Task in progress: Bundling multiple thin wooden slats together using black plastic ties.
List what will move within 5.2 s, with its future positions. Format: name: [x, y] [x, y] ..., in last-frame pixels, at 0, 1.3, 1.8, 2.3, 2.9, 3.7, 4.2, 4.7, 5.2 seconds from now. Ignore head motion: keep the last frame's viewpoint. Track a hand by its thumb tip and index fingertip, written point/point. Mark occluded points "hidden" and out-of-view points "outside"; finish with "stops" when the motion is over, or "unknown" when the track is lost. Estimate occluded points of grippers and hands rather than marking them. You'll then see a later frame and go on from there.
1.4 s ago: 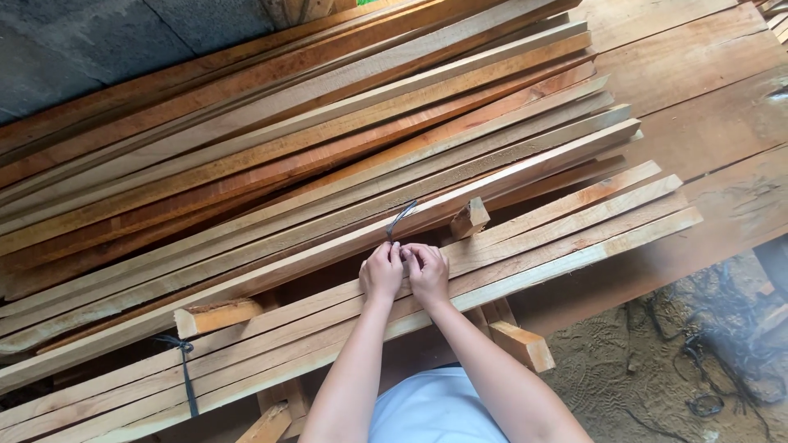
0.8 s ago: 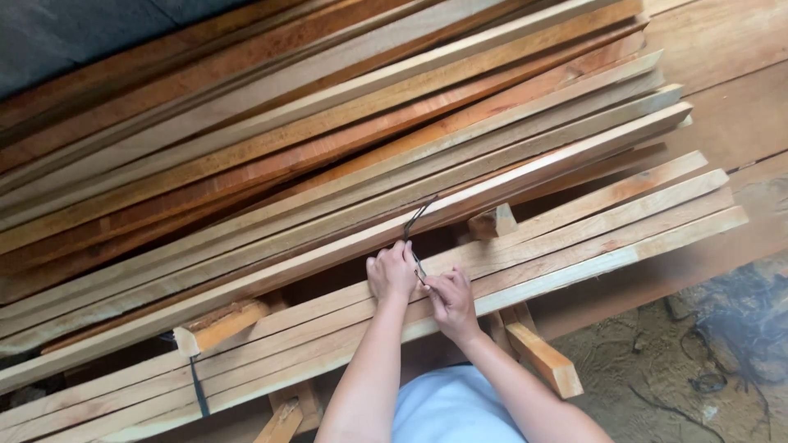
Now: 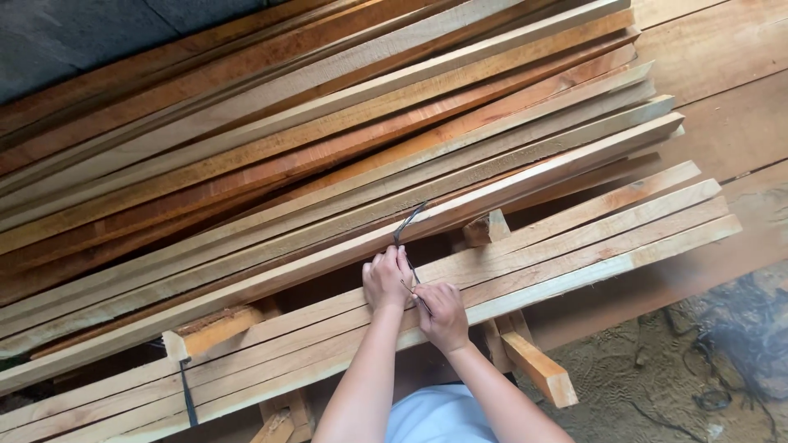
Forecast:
black plastic tie: [409, 271] [411, 268] [410, 248] [417, 255] [409, 256] [411, 259] [411, 273] [410, 262] [403, 250]
left hand: [401, 248]/[400, 261] [413, 262]/[413, 264] [411, 252]/[405, 267] [411, 254]/[408, 264] [407, 256]/[408, 264] [400, 250]/[398, 264] [402, 252]/[400, 260] [403, 250]/[403, 263] [397, 244]/[399, 246]
right hand: [412, 294]/[412, 293] [411, 290]/[411, 292] [416, 261]/[405, 275] [426, 240]/[418, 250] [410, 264]/[427, 248] [418, 262]/[413, 263] [411, 291]/[411, 290] [420, 262]/[414, 269] [409, 256]/[410, 262]

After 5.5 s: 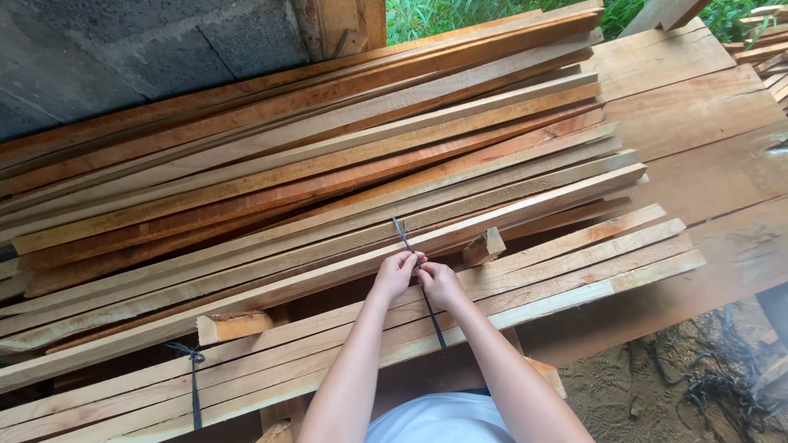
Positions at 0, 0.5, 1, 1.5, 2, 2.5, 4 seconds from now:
black plastic tie: [417, 263] [417, 275] [418, 278] [419, 282] [419, 283] [417, 286] [429, 288]
left hand: [419, 258]/[427, 259] [411, 279]/[414, 279] [415, 279]/[417, 278] [413, 281]/[415, 282] [413, 281]/[414, 281] [398, 287]/[400, 286] [373, 313]/[363, 300]
right hand: [417, 275]/[412, 272] [416, 273]/[412, 279] [416, 286]/[415, 277] [421, 280]/[421, 284] [413, 291]/[418, 292] [433, 290]/[437, 291] [408, 299]/[423, 281]

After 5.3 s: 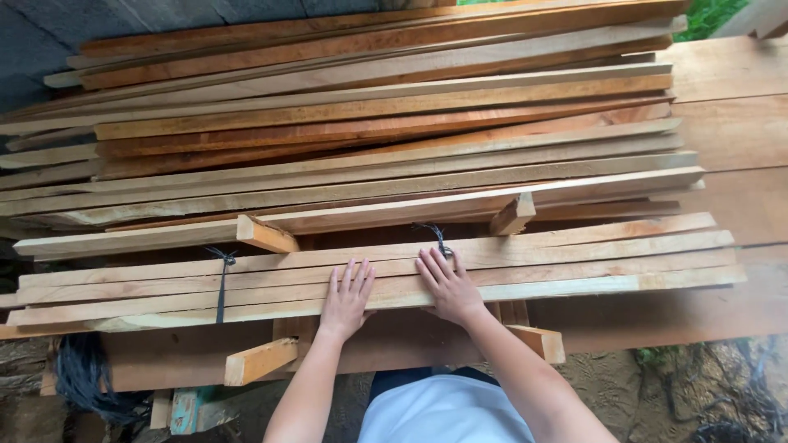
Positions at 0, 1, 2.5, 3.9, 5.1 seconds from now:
bundle of wooden slats: [376, 281] [367, 279] [354, 279] [369, 295] [389, 297]
black plastic tie: [442, 249] [442, 249] [442, 249] [482, 287] [475, 299]
left hand: [370, 314]/[372, 270] [368, 311]/[372, 273] [365, 298]/[371, 274] [363, 328]/[368, 312] [465, 253]/[450, 264]
right hand: [427, 309]/[420, 261] [426, 307]/[412, 259] [335, 257]/[366, 261] [373, 312]/[383, 268] [510, 316]/[479, 316]

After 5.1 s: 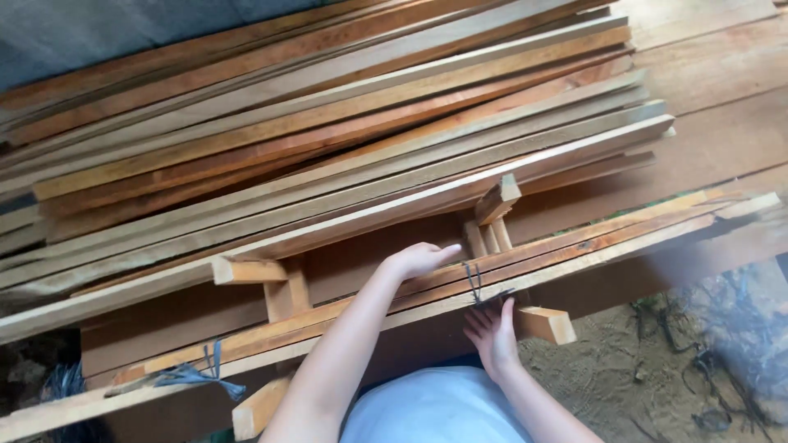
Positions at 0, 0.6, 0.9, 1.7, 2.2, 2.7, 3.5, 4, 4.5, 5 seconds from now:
bundle of wooden slats: [388, 308] [386, 310] [391, 314] [397, 311] [381, 314] [373, 322] [334, 336] [297, 352] [292, 342] [309, 332]
black plastic tie: [475, 289] [462, 299] [459, 305] [464, 300] [465, 286] [474, 290] [458, 292] [429, 307] [402, 305] [423, 300]
left hand: [457, 248]/[443, 259] [471, 256]/[466, 275] [464, 272]/[461, 286] [498, 256]/[467, 279] [429, 304]/[411, 269] [375, 347]/[361, 294] [302, 392]/[286, 383] [152, 426]/[193, 381] [167, 414]/[203, 369] [217, 386]/[233, 366]
right hand: [515, 303]/[483, 305] [496, 308]/[477, 297] [494, 286]/[476, 274] [504, 275]/[482, 263] [465, 326]/[442, 335] [411, 338]/[404, 294] [341, 333]/[350, 293] [171, 373]/[210, 359] [157, 374]/[209, 359] [161, 362]/[192, 348]

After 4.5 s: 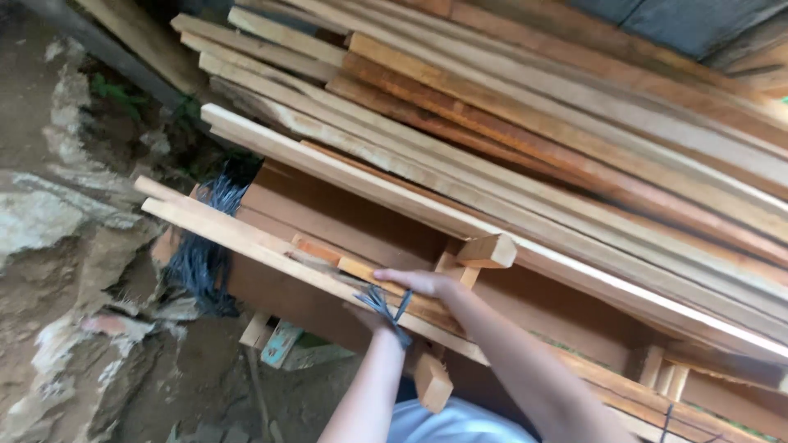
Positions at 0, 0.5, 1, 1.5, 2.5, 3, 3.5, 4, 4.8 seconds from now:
bundle of wooden slats: [499, 345] [505, 343] [534, 355] [530, 350] [540, 339] [574, 345] [569, 357] [569, 357] [552, 345]
black plastic tie: [666, 421] [671, 425] [656, 423] [644, 421] [655, 382] [673, 399] [652, 392] [647, 387] [650, 380]
left hand: [335, 302]/[364, 281] [360, 300]/[372, 290] [381, 388]/[389, 389] [539, 371]/[538, 382] [524, 352]/[524, 356] [547, 351]/[534, 359] [612, 358]/[595, 317] [611, 351]/[592, 333] [600, 342]/[590, 325]
right hand: [373, 276]/[387, 283] [385, 271]/[390, 268] [582, 332]/[580, 322] [545, 322]/[556, 340] [560, 329]/[581, 334] [614, 334]/[612, 330] [665, 428]/[602, 402] [654, 409]/[613, 394] [657, 398]/[619, 391]

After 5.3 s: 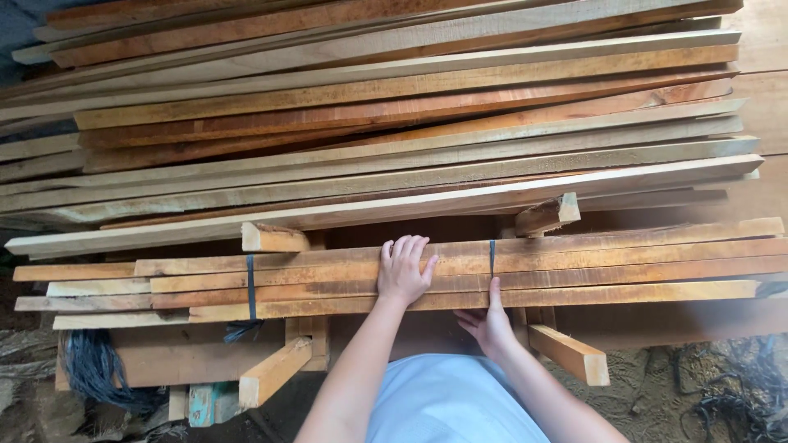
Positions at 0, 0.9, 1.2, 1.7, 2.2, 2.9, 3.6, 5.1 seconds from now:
bundle of wooden slats: [394, 278] [389, 282] [390, 283] [390, 282] [390, 273] [383, 277] [377, 266] [392, 288]
black plastic tie: [492, 261] [491, 263] [489, 268] [493, 265] [494, 256] [489, 287] [497, 251] [503, 244]
left hand: [435, 259]/[427, 240] [413, 316]/[413, 285] [412, 317]/[413, 283] [409, 291]/[387, 257] [396, 276]/[379, 246] [342, 305]/[347, 306] [337, 295]/[374, 281] [382, 284]/[383, 301]
right hand: [498, 273]/[482, 291] [432, 315]/[430, 277] [425, 320]/[421, 274] [420, 264]/[433, 234] [420, 252]/[439, 245] [411, 264]/[435, 248] [427, 288]/[426, 238] [420, 264]/[443, 259]

